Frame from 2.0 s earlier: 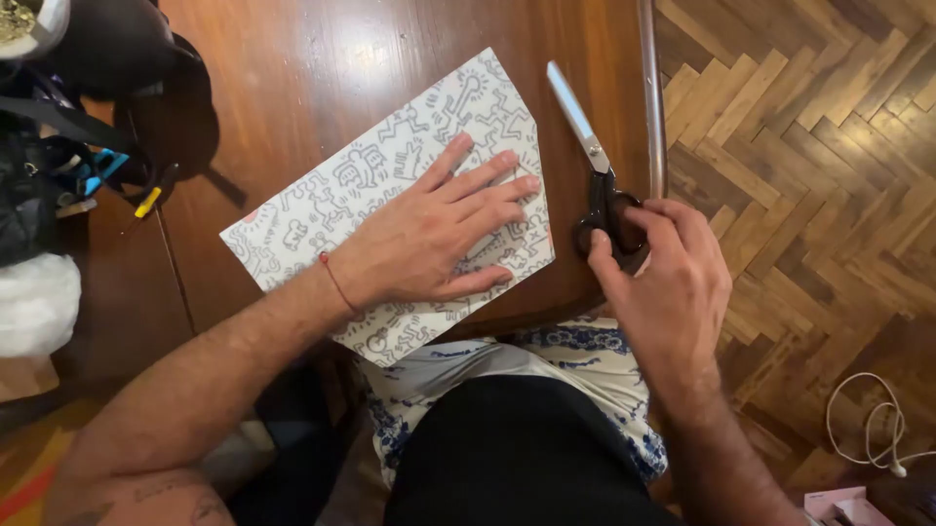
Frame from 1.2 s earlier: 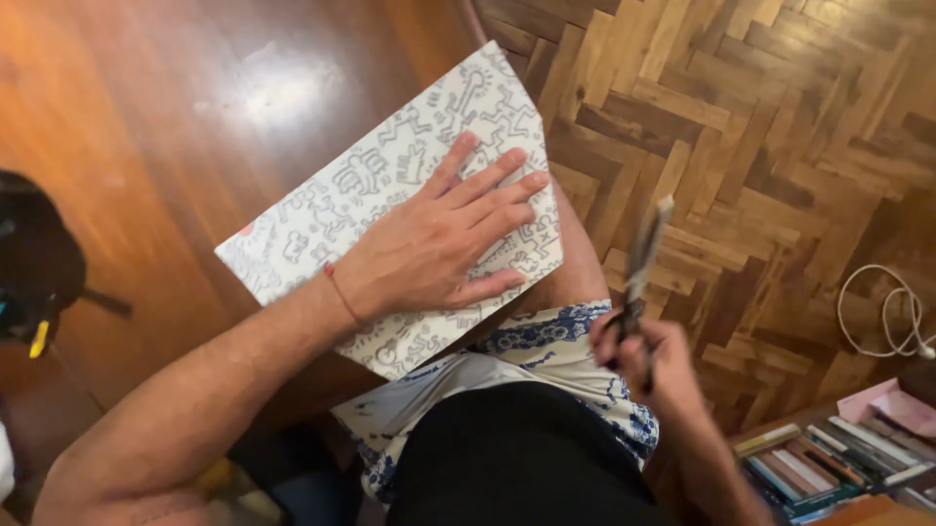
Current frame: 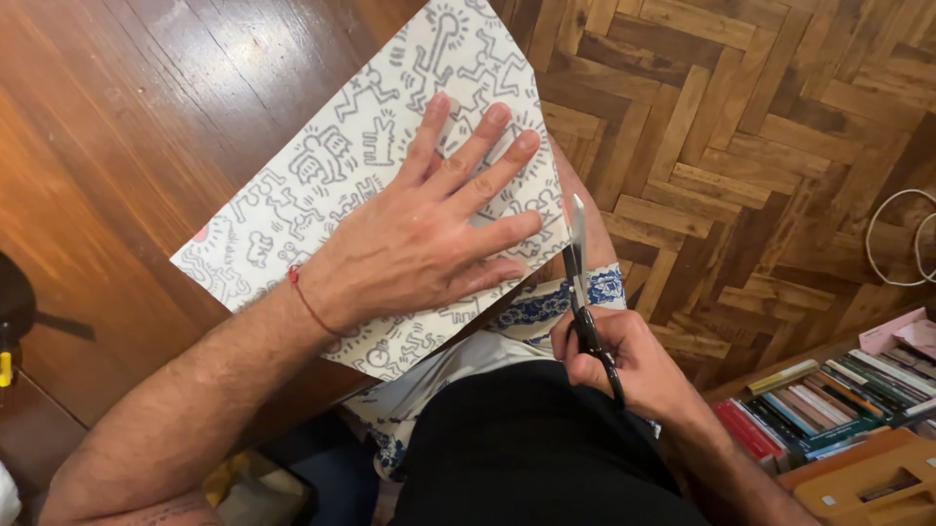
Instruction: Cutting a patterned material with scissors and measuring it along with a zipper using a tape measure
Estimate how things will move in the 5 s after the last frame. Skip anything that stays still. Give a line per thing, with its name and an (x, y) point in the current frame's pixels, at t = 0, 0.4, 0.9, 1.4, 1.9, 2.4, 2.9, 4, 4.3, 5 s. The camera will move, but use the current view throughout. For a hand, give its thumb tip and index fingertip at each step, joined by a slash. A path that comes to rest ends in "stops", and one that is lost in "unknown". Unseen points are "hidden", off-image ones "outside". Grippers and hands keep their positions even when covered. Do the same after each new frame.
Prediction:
black-handled scissors: (579, 291) (577, 288) (580, 290) (581, 288) (580, 286) (576, 273) (575, 273) (572, 257) (572, 253) (570, 236)
left hand: (533, 272)/(525, 223) (528, 272)/(524, 220) (531, 273)/(523, 220) (529, 273)/(521, 220) (529, 270)/(522, 220) (528, 275)/(523, 210) (529, 275)/(523, 207) (531, 277)/(523, 204) (529, 276)/(522, 201) (535, 276)/(523, 196)
right hand: (578, 365)/(587, 378) (569, 361)/(582, 379) (567, 363)/(585, 385) (561, 355)/(585, 386) (563, 360)/(579, 381) (556, 343)/(576, 368) (557, 345)/(579, 372) (547, 321)/(572, 351) (548, 321)/(571, 348) (551, 309)/(567, 334)

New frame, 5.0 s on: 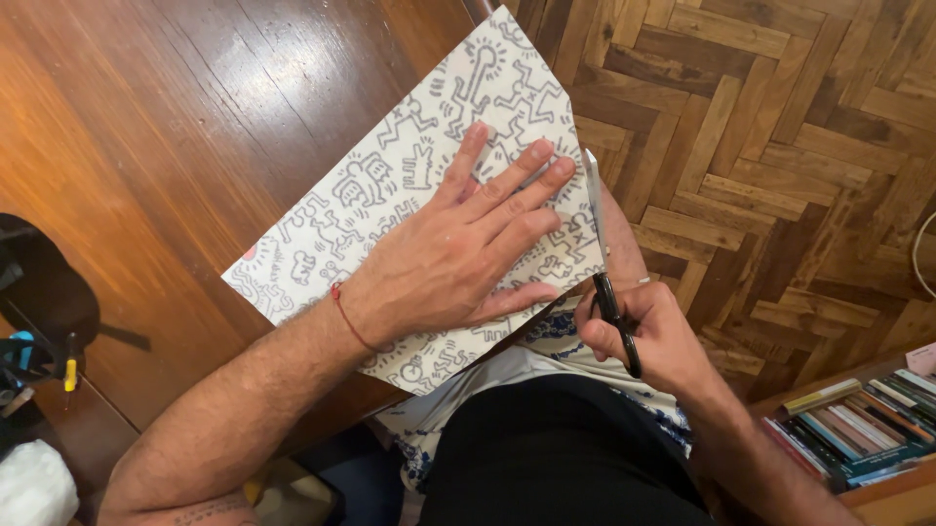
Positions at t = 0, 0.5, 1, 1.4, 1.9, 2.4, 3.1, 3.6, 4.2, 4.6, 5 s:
black-handled scissors: (603, 256) (601, 251) (602, 241) (600, 239) (609, 230) (659, 95) (655, 94) (661, 105) (605, 230) stops
left hand: (570, 297)/(557, 217) (567, 295)/(556, 218) (566, 298)/(555, 221) (566, 298)/(554, 220) (562, 297)/(553, 219) (566, 294)/(548, 215) (541, 104)/outside (540, 116)/(529, 5) (532, 114)/(518, 1) (534, 123)/(513, 7) (537, 122)/(514, 9)
right hand: (584, 329)/(600, 352) (573, 319)/(603, 354) (580, 314)/(604, 344) (571, 309)/(606, 346) (602, 305)/(586, 332) (565, 169)/(580, 175) (553, 172)/(572, 173) (571, 180)/(588, 183) (552, 320)/(634, 303) (540, 314)/(633, 302) (545, 307)/(629, 303)

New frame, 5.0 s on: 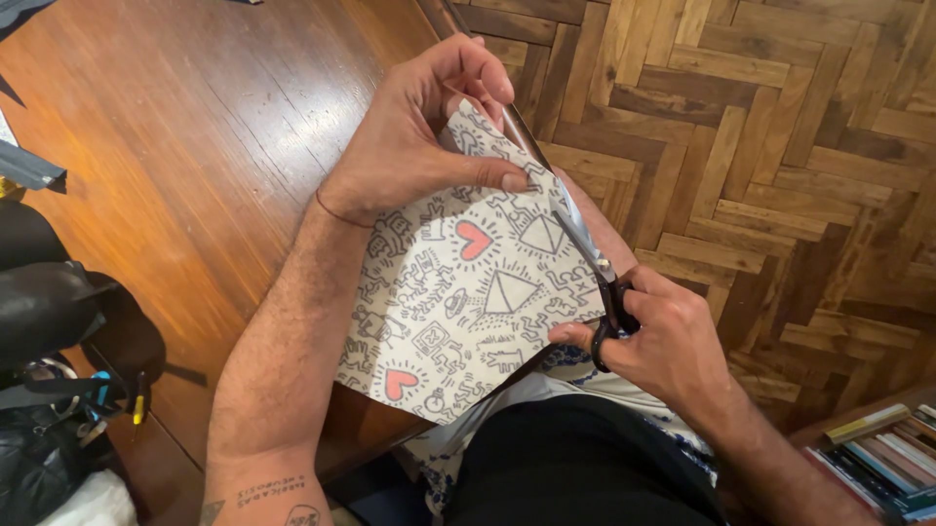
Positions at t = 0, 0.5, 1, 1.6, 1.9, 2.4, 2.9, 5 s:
black-handled scissors: (603, 266) (602, 266) (599, 269) (634, 259) (598, 255) (592, 241) (591, 240) (603, 296)
white doodle-patterned fabric with red hearts: (455, 267) (456, 269) (457, 271) (458, 272) (458, 274) (456, 274) (458, 273) (431, 301)
left hand: (533, 187)/(507, 102) (533, 185)/(507, 104) (531, 186)/(507, 109) (533, 185)/(509, 112) (531, 188)/(509, 115) (532, 187)/(505, 118) (535, 187)/(504, 119) (336, 199)/(286, 180)
right hand: (556, 341)/(636, 336) (556, 339)/(633, 339) (554, 337)/(630, 347) (569, 341)/(605, 318) (553, 341)/(618, 329) (549, 324)/(623, 313) (549, 320)/(625, 317) (554, 356)/(571, 365)

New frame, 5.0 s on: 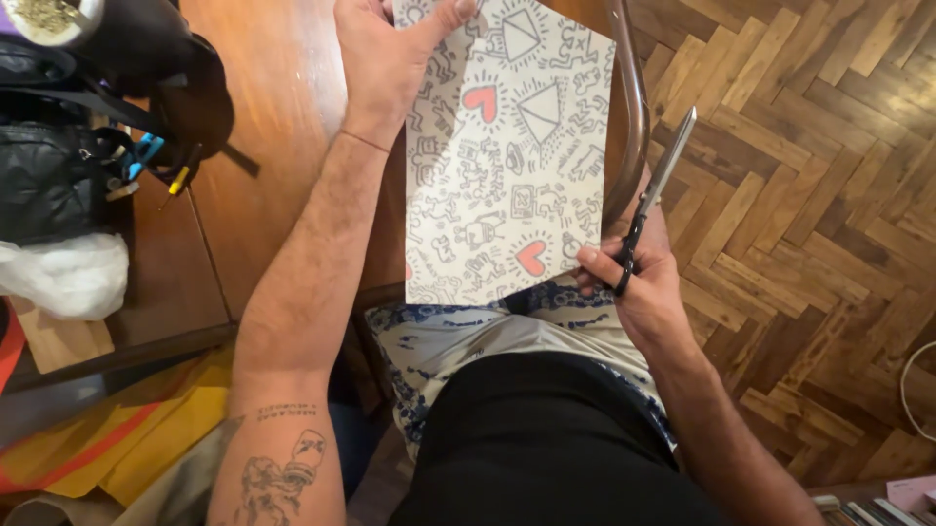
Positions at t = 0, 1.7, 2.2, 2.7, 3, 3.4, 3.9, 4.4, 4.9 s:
black-handled scissors: (645, 203) (675, 188) (681, 186) (651, 189) (649, 187) (660, 190) (690, 180) (649, 271) (648, 266)
white doodle-patterned fabric with red hearts: (505, 146) (521, 141) (518, 152) (497, 148) (498, 151) (496, 146) (534, 119) (537, 112) (545, 111)
left hand: outside (401, 40)/(353, 32) (409, 29)/(363, 32) (457, 17)/(407, 16) (549, 52)/outside (601, 194)/(585, 79) (623, 156)/(620, 56) (638, 168)/(617, 51) (649, 179)/(629, 53)
right hand: (582, 252)/(593, 267) (606, 240)/(616, 245) (609, 239)/(625, 251) (589, 240)/(593, 251) (584, 242)/(590, 250) (591, 242)/(599, 259) (617, 234)/(632, 259) (657, 333)/(643, 354) (655, 325)/(637, 347)

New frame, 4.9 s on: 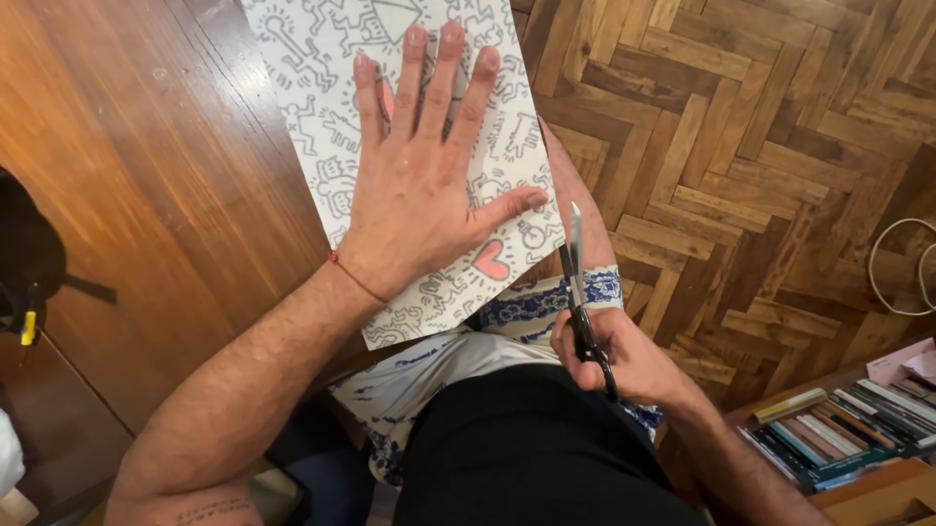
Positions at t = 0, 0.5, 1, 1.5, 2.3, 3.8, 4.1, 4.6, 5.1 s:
black-handled scissors: (576, 292) (576, 286) (575, 287) (575, 286) (573, 274) (571, 267) (568, 252) (569, 251) (568, 230)
left hand: (553, 199)/(494, 50) (554, 201)/(492, 53) (555, 203)/(490, 51) (556, 207)/(490, 51) (559, 241)/(500, 62) (560, 243)/(499, 66) (560, 244)/(502, 69) (560, 243)/(500, 69) (559, 244)/(496, 63)
right hand: (589, 378)/(586, 376) (581, 367)/(590, 370) (573, 366)/(584, 370) (563, 359)/(584, 380) (573, 352)/(586, 362) (560, 337)/(579, 361) (553, 322)/(579, 349) (546, 318)/(578, 353) (553, 300)/(576, 332)

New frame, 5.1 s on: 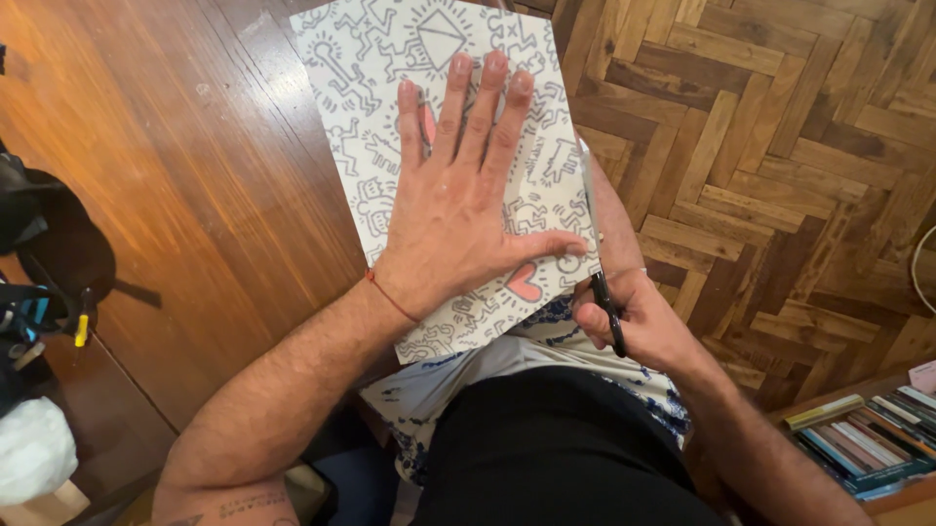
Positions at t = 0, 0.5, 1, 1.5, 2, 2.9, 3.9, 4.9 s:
black-handled scissors: (597, 241) (597, 239) (665, 208) (673, 315) (590, 351) outside (677, 252) (597, 306)
white doodle-patterned fabric with red hearts: (449, 167) (449, 166) (448, 170) (453, 186) (449, 212) (369, 259) (360, 242) (365, 238)
left hand: (589, 257)/(526, 77) (589, 255)/(525, 79) (574, 214)/(525, 82) (563, 203)/(525, 87) (551, 231)/(522, 116) (240, 375)/(235, 273) (352, 190)/(345, 86) (347, 198)/(366, 109)
right hand: (582, 313)/(604, 344) (571, 306)/(604, 347) (623, 284)/(606, 293) (595, 281)/(625, 230) (568, 276)/(552, 275) (514, 145)/(574, 155) (638, 318)/(629, 339) (574, 374)/(573, 373)

